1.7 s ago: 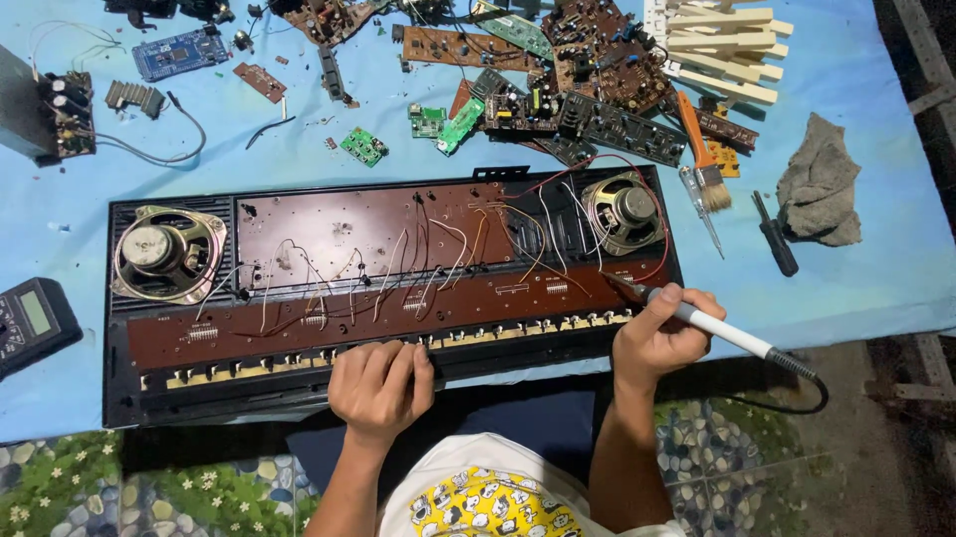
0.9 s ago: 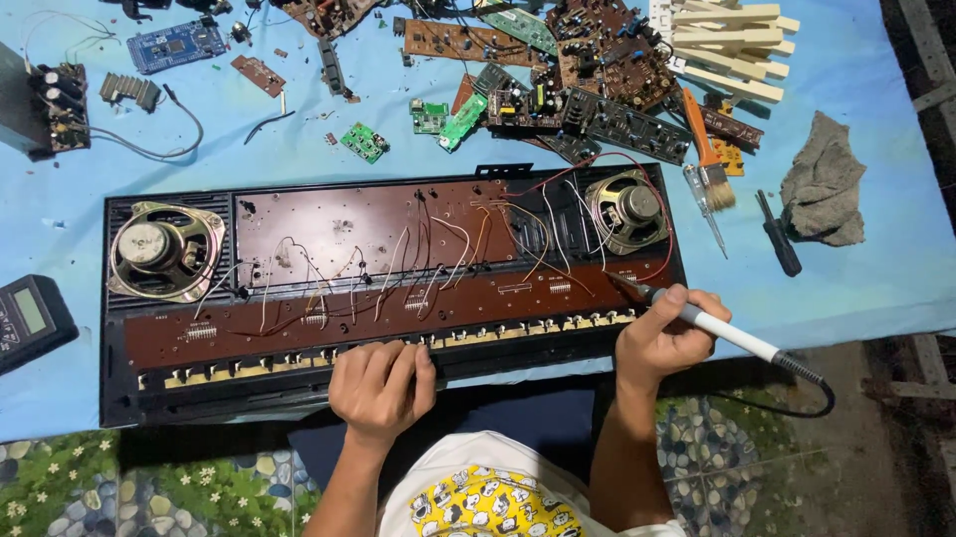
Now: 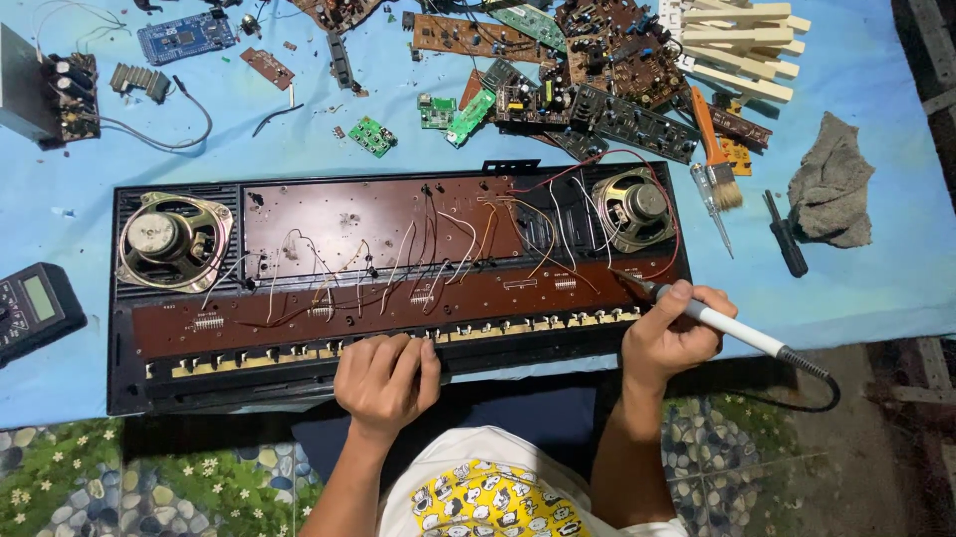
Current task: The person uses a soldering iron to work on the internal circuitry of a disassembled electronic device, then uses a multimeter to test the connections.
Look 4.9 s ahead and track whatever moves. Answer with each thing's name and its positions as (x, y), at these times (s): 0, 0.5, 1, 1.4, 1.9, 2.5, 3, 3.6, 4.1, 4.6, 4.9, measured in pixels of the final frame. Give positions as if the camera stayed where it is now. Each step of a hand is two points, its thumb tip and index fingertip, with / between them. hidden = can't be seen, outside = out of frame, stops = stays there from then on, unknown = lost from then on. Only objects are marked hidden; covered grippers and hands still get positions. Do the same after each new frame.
white-handled soldering iron: (719, 321) (718, 321) (718, 323) (719, 325) (718, 324) (729, 340) (608, 253) (581, 245) stops
right hand: (688, 279)/(680, 295) (684, 277)/(677, 292) (684, 282)/(680, 297) (684, 283)/(681, 297) (684, 282)/(682, 298) (699, 295)/(693, 304) (575, 229)/(578, 229) (552, 227)/(556, 217) (548, 229)/(549, 219) stops

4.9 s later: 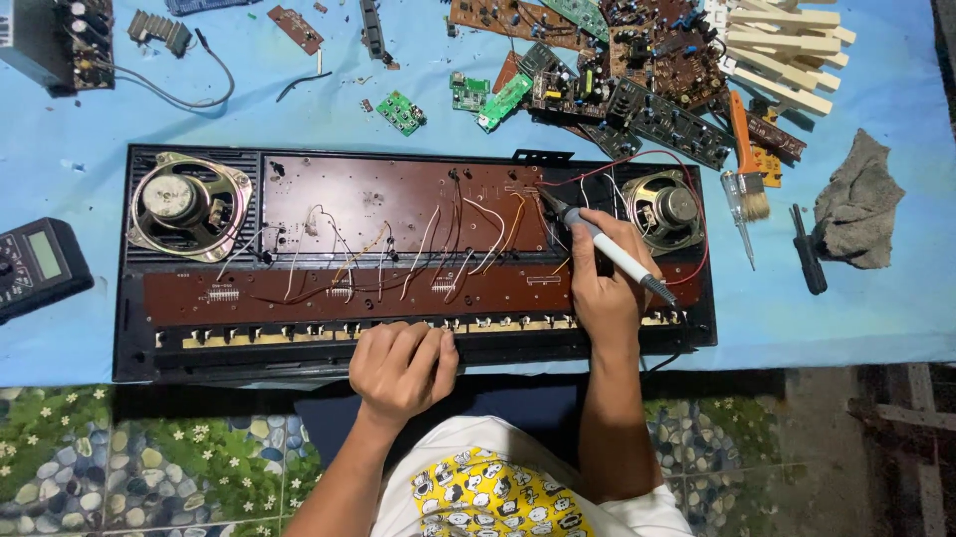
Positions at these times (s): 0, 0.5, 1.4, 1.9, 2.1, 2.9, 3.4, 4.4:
left hand: (447, 330)/(441, 334) (441, 324)/(437, 330) (435, 320)/(434, 324) (432, 317)/(430, 322) (430, 316)/(430, 322) (429, 314)/(427, 322) stops

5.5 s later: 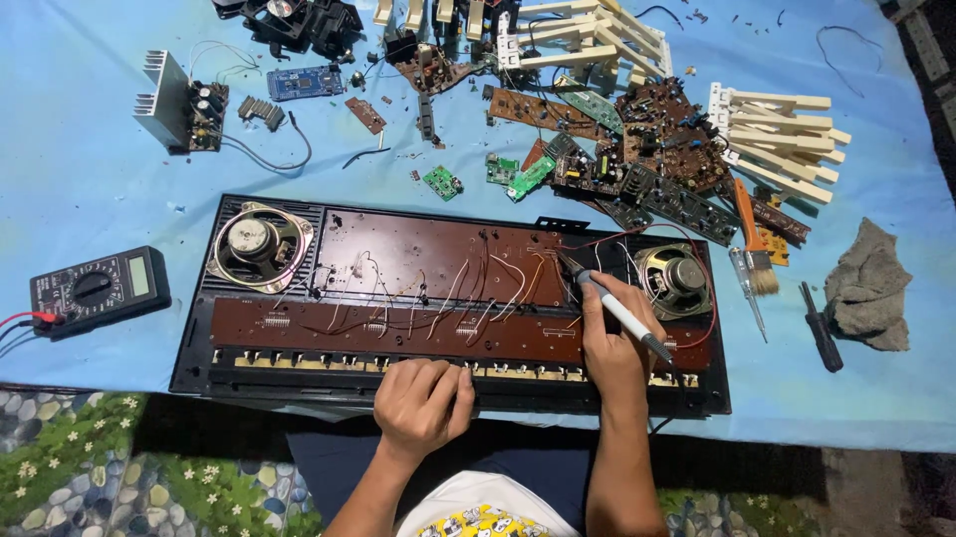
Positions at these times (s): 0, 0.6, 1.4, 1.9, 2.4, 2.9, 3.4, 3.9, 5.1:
white-handled soldering iron: (615, 307) (612, 311) (685, 360) (777, 439) (775, 444) (772, 445) (777, 443) (765, 428) (757, 434)
right hand: (585, 286)/(594, 277) (583, 291)/(591, 281) (652, 324)/(657, 312) (755, 408)/(758, 398) (751, 411)/(749, 401) (748, 410)/(747, 402) (745, 407)/(749, 399) (725, 379)/(732, 379) (723, 387)/(727, 385)

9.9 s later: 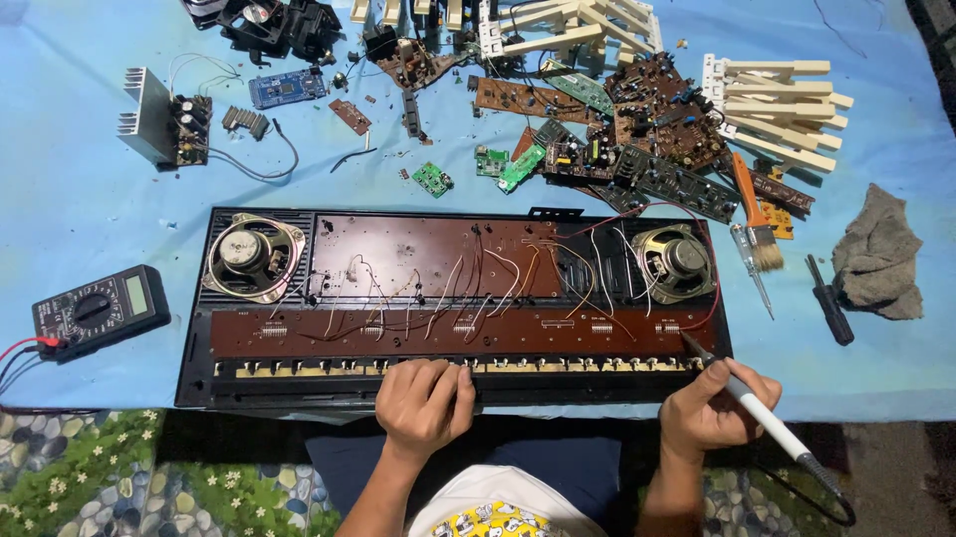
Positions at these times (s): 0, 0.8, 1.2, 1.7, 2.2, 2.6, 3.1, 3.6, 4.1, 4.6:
white-handled soldering iron: (754, 406) (760, 407) (777, 425) (732, 314) (690, 284) (685, 285) (677, 286) stops
right hand: (726, 361)/(732, 362) (726, 359)/(727, 358) (747, 376)/(754, 371) (684, 284)/(699, 273) (654, 263)/(667, 254) (649, 264)/(662, 254) (644, 265)/(656, 255) stops

